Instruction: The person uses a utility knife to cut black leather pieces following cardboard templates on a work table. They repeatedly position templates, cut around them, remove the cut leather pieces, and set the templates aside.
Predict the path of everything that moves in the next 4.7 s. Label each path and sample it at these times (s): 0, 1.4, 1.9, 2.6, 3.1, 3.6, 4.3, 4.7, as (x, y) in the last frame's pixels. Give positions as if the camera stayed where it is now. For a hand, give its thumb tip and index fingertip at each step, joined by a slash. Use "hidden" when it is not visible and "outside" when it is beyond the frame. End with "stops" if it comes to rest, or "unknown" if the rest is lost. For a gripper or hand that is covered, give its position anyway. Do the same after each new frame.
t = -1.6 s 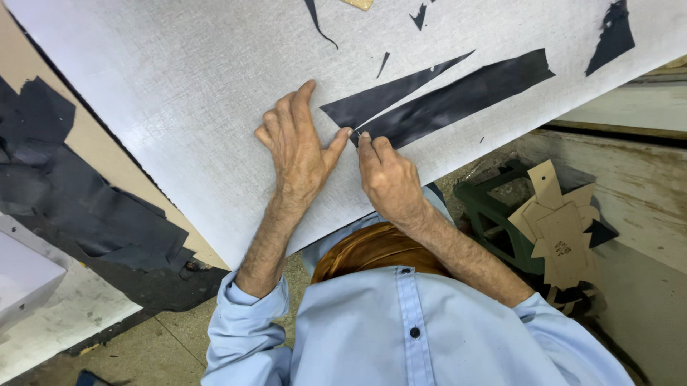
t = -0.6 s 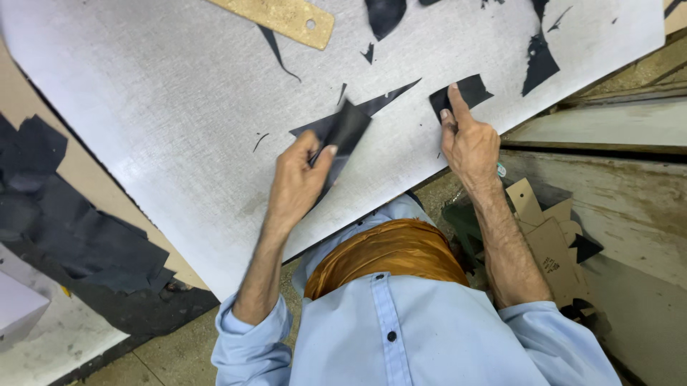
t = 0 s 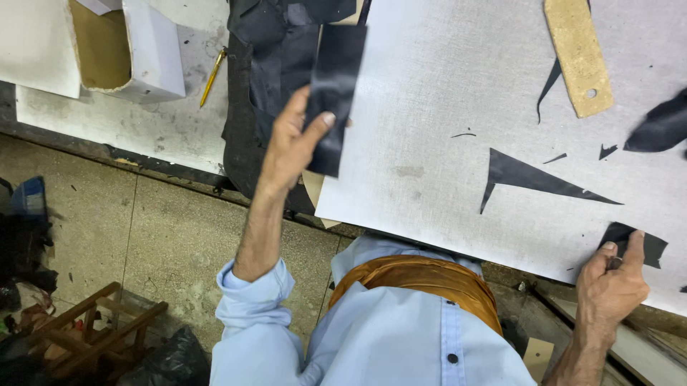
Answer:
teal utility knife: (616, 262) outside outside outside outside (617, 246) (643, 263) (576, 252)
large ragged black leather hide: (659, 123) outside outside (608, 109) stops
ragged triangular black leather scrap: hidden outside outside outside (579, 211) (594, 207) (603, 206) (600, 204)
left hand: (330, 119)/(330, 92) (678, 192)/outside (680, 157)/outside (590, 169)/(577, 179) (492, 220)/(480, 224) (490, 211)/(473, 218) (489, 210)/(472, 221) (478, 214)/(467, 216)
right hand: (615, 249)/(639, 241) outside outside outside (674, 277)/(686, 267) (566, 229)/(564, 218) (590, 236)/(588, 227) (593, 265)/(600, 257)

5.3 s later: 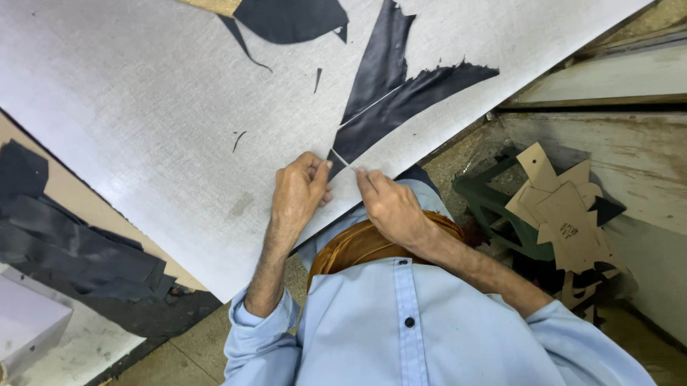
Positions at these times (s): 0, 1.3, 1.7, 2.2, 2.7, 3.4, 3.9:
teal utility knife: (355, 169) (452, 121) (463, 103) (460, 111) (484, 96) (480, 50) (477, 16)
large ragged black leather hide: (292, 17) (292, 17) (292, 17) (292, 17) (292, 17) (292, 17) outside
ragged triangular black leather scrap: (379, 64) (379, 64) (379, 64) (379, 64) (379, 64) (439, 130) hidden
short black leather strip: (386, 116) (304, 169) (85, 268) hidden hidden hidden hidden
small jagged black leather tip: (472, 74) (472, 74) (472, 74) (476, 73) (455, 95) hidden hidden
small black leather triangle: (334, 166) hidden (318, 141) (318, 141) (309, 132) hidden hidden
left hand: (325, 163)/(325, 169) (283, 199)/(268, 183) (106, 277)/(66, 267) (313, 182)/(280, 165) (329, 146)/(326, 137) (422, 159)/(414, 154) (305, 39)/(293, 30)
right hand: (369, 187)/(360, 168) (429, 117)/(443, 93) (440, 103)/(453, 83) (439, 104)/(449, 79) (464, 97)/(468, 94) (430, 104)/(429, 101) outside

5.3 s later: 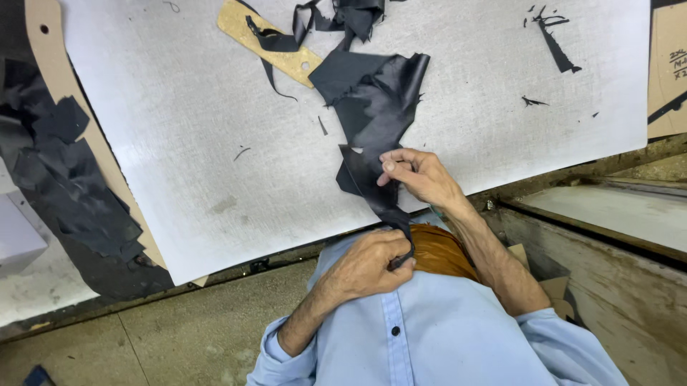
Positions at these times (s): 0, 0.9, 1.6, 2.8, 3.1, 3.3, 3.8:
teal utility knife: (435, 211) (470, 151) (399, 228) (453, 202) (502, 215) (464, 217) (487, 227)
large ragged black leather hide: (376, 113) (400, 178) (270, 136) (355, 156) (365, 157) (338, 161) (349, 170)
left hand: (406, 262)/(392, 261) (128, 209)/(145, 207) (141, 103)/(157, 87) (385, 224)/(374, 170) (383, 221)/(358, 161) (409, 247)/(391, 185) (316, 229)/(273, 165)
right hand: (392, 167)/(387, 160) (449, 124)/(453, 138) (374, 222)/(373, 209) (406, 171)/(405, 146) (440, 163)/(461, 139) (400, 186)/(413, 157) (407, 196)/(440, 155)

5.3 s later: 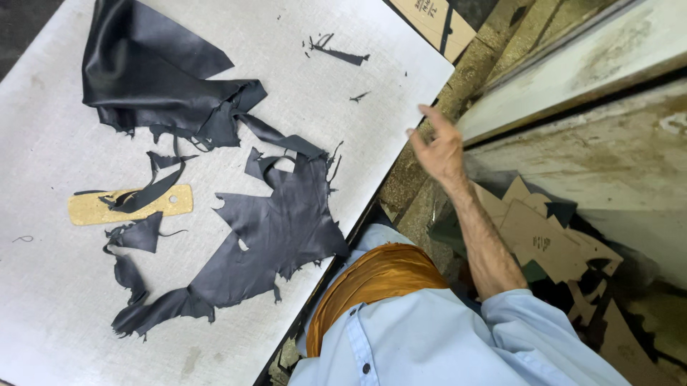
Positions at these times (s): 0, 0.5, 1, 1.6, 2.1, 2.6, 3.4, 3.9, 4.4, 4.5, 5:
teal utility knife: hidden hidden outside hidden hidden (487, 36) (420, 137) stops
rectangular yellow template marked Bx1/5: hidden hidden outside outside outside outside (346, 118) (347, 115) (346, 120) stops
large ragged black leather hide: (274, 231) (267, 230) (276, 220) (279, 214) (280, 215) (293, 202) (274, 235) stops
left hand: outside/(122, 353) (338, 196)/(286, 183) (345, 178)/(297, 167) (342, 180)/(293, 174) (342, 176)/(292, 170) (392, 165)/(336, 152) outside/(483, 371) unknown
right hand: (411, 130)/(422, 107) (444, 33)/(455, 9) outside outside outside outside (384, 116)/(380, 104) (379, 114)/(378, 102) (379, 119)/(378, 105) stops

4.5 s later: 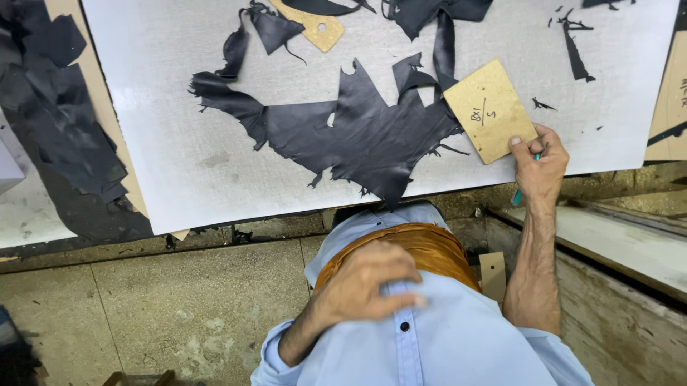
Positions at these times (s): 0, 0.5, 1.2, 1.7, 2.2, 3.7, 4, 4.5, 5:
teal utility knife: (524, 184) (526, 183) (523, 184) (606, 118) (397, 230) (398, 212) (391, 202) (431, 219) (431, 207)
long yellow template with hole: (309, 19) (309, 19) (309, 19) (309, 19) (283, 0) (371, 131) (371, 126) stops
rectangular yellow template marked Bx1/5: (491, 112) (490, 112) (488, 112) (563, 59) (533, 109) stops
large ragged black leather hide: (360, 134) (360, 134) (360, 134) (360, 134) (360, 134) (360, 134) (360, 134) (345, 146) (341, 149)
left hand: (416, 307)/(412, 286) (392, 211)/(384, 216) (394, 207)/(389, 211) (375, 237)/(372, 232) outside (321, 113)/(320, 88) (320, 117)/(322, 105) (301, 118)/(293, 100) (290, 122)/(284, 121)
right hand: (515, 138)/(526, 128) (515, 140)/(525, 129) (514, 143)/(521, 130) (586, 110)/(614, 89) (383, 218)/(381, 205) (390, 198)/(396, 183) (392, 203)/(394, 193) (389, 182)/(397, 162) (368, 171)/(385, 144)

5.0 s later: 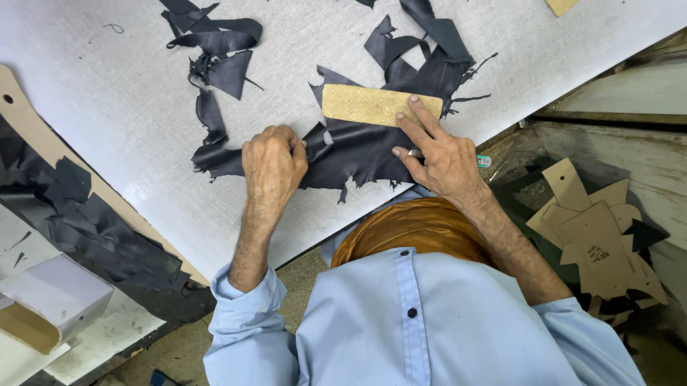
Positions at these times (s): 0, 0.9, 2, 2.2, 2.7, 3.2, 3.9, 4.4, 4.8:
teal utility knife: (478, 161) (491, 181) (503, 154) (500, 172) (451, 162) (404, 85) (546, 112) (445, 99) (460, 159)
left hand: (299, 142)/(293, 144) (331, 125)/(327, 113) (406, 172)/(393, 114) (408, 174)/(395, 113) (415, 178)/(399, 112) (419, 195)/(398, 131) (413, 192)/(400, 123) (391, 129)/(423, 98) (390, 113)/(425, 99)
right hand: (396, 153)/(401, 119) (420, 164)/(431, 132) (485, 146)/(501, 134) (490, 173)/(496, 153) (438, 167)/(443, 151) (348, 94)/(341, 80) (480, 99)/(476, 92) (442, 113)/(449, 99) (443, 160)/(447, 147)

